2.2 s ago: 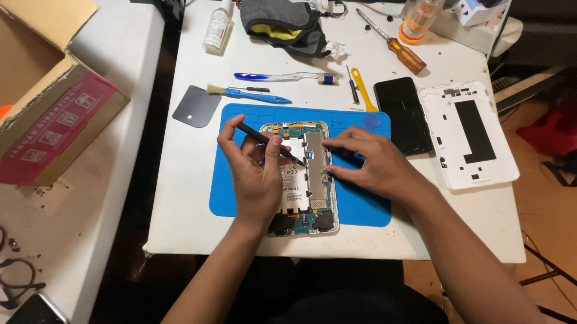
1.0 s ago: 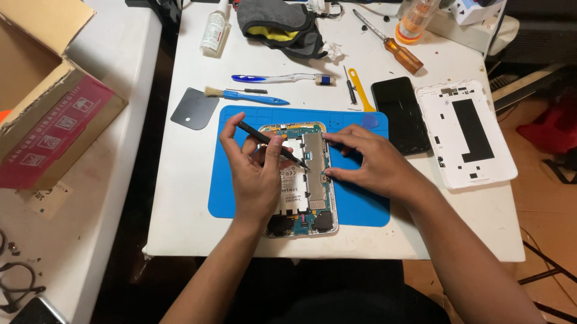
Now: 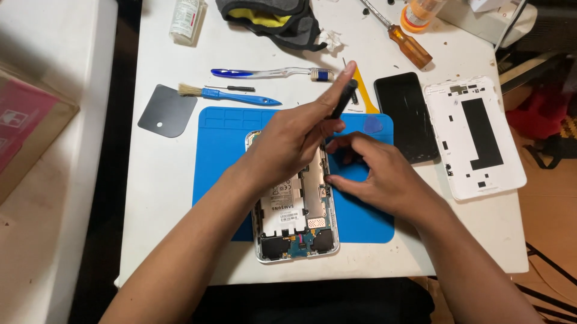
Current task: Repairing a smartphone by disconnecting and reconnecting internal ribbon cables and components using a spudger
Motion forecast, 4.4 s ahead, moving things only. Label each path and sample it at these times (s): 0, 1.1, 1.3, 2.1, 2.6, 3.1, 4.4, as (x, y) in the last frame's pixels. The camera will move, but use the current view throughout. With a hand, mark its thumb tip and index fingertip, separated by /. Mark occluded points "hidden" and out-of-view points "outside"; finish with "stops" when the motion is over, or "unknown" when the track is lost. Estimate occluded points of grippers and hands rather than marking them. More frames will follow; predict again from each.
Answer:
black precision screwdriver: (343, 103) (263, 93) (251, 117) (256, 128) (250, 123) (253, 133) (256, 208)
left hand: (338, 126)/(350, 70) (287, 100)/(273, 93) (275, 117)/(260, 110) (282, 128)/(260, 125) (272, 120)/(254, 118) (282, 136)/(265, 127) (284, 204)/(271, 200)
right hand: (331, 180)/(331, 151) (323, 175)/(318, 146) (325, 178)/(319, 143) (324, 170)/(319, 143) (329, 170)/(319, 142) (329, 185)/(321, 165) (334, 197)/(323, 163)

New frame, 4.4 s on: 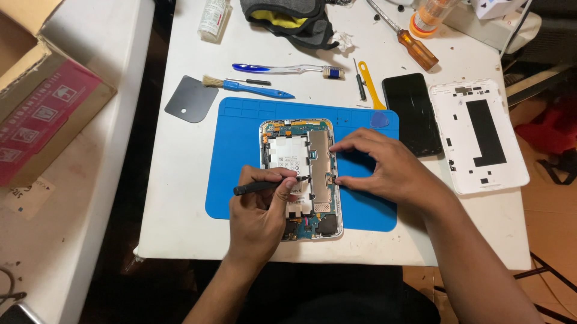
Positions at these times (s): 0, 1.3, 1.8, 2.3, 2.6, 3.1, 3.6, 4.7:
black precision screwdriver: (267, 185) (239, 185) (241, 185) (242, 182) (242, 184) (242, 184) (243, 184) (282, 256)
left hand: (292, 183)/(281, 179) (262, 174)/(251, 176) (265, 174)/(252, 175) (267, 173)/(253, 173) (266, 173)/(253, 174) (266, 173)/(254, 173) (269, 174)/(255, 174) (311, 239)/(293, 247)
right hand: (339, 183)/(330, 151) (333, 167)/(334, 133) (339, 165)/(339, 134) (339, 166)/(341, 151) (335, 184)/(335, 170) (334, 181)/(337, 178) (335, 196)/(328, 156) (334, 215)/(315, 159)

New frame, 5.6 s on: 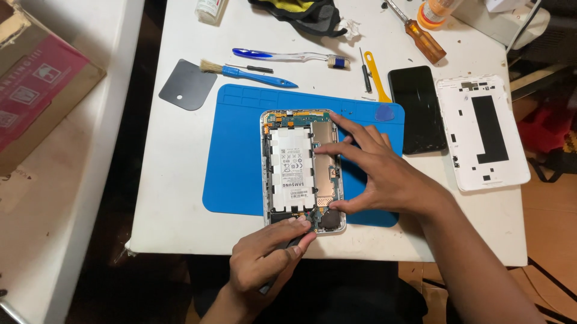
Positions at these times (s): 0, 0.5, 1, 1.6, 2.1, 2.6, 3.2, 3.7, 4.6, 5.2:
black precision screwdriver: (285, 256) (274, 264) (243, 267) (251, 232) (229, 213) (234, 221) (206, 94) (264, 91) (270, 95) (198, 65)
opened Samsung device with exposed battery: (302, 171) (302, 171) (302, 171) (300, 172) (292, 167) stops
left hand: (315, 243)/(299, 254) (313, 242)/(288, 253) (270, 258)/(275, 231) (282, 238)/(278, 217) (263, 222)/(255, 194) (258, 216)/(262, 193) (233, 90)/(221, 98) (294, 98)/(280, 98) (299, 101)/(283, 101) (231, 63)/(205, 56)
right hand: (334, 210)/(314, 154) (335, 212)/(315, 150) (332, 163)/(325, 128) (350, 131)/(328, 125) (338, 146)/(326, 116) (338, 145)/(334, 103) (330, 138)/(324, 116) (324, 143)/(321, 117) (318, 145)/(320, 122) (314, 158)/(310, 126)

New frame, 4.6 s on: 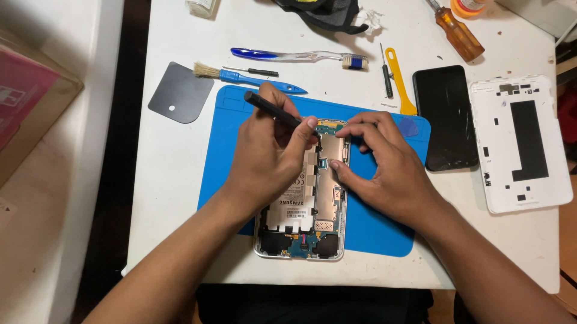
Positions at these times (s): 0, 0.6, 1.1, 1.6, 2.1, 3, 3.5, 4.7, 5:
black precision screwdriver: (280, 113) (193, 81) (226, 94) (237, 97) (239, 103) (255, 123) (245, 120) (253, 118) (260, 114)
left hand: (314, 120)/(296, 121) (233, 77)/(201, 69) (257, 114)/(246, 74) (267, 122)/(259, 91) (264, 133)/(263, 114) (269, 147)/(278, 128) (267, 145)/(264, 131) (271, 140)/(272, 119) (281, 146)/(266, 136)
right hand: (334, 165)/(337, 138) (329, 179)/(325, 143) (304, 225)/(282, 176) (305, 224)/(284, 174) (308, 222)/(286, 173) (240, 121)/(252, 115) (245, 140)/(253, 126) (272, 122)/(230, 104) (252, 123)/(247, 100)

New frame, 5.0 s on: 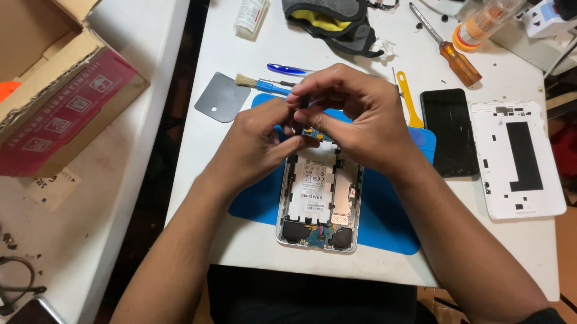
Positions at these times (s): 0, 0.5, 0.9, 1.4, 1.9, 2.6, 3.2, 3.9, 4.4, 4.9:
black precision screwdriver: (301, 110) (307, 101) (311, 107) (281, 92) (267, 83) (264, 78) (269, 83) (270, 151) (289, 154) (286, 155)
left hand: (312, 141)/(301, 131) (308, 139)/(305, 119) (303, 139)/(303, 125) (295, 127)/(289, 110) (292, 117)/(286, 102) (291, 112)/(281, 99) (291, 115)/(276, 92) (289, 171)/(282, 153) (293, 176)/(309, 150) (285, 175)/(295, 161)
right hand: (297, 115)/(297, 94) (298, 107)/(296, 72) (316, 109)/(307, 73) (305, 137)/(299, 127) (299, 140)/(304, 123) (394, 127)/(392, 123) (300, 161)/(299, 156) (306, 164)/(300, 161) (305, 155)/(300, 152) (279, 165)/(269, 128)

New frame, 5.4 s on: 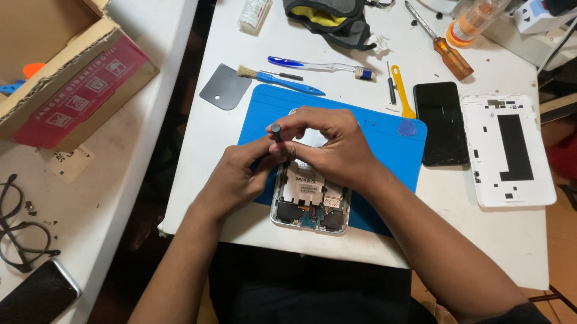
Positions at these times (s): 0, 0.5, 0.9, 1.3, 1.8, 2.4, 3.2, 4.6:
black precision screwdriver: (278, 140) (278, 153) (278, 157) (276, 147) (278, 142) (285, 142) (281, 134) (277, 134)
left hand: (278, 157)/(289, 152) (284, 155)/(289, 163) (284, 159)/(291, 165) (281, 159)/(287, 159) (278, 157)/(289, 156) (285, 153)/(293, 155) (285, 154)/(286, 156) (289, 155)/(286, 144)
right hand: (273, 147)/(270, 130) (272, 160)/(271, 151) (273, 162)/(269, 152) (276, 151)/(270, 141) (274, 148)/(274, 134) (276, 146)/(282, 138) (278, 135)/(272, 117) (277, 144)/(262, 120)

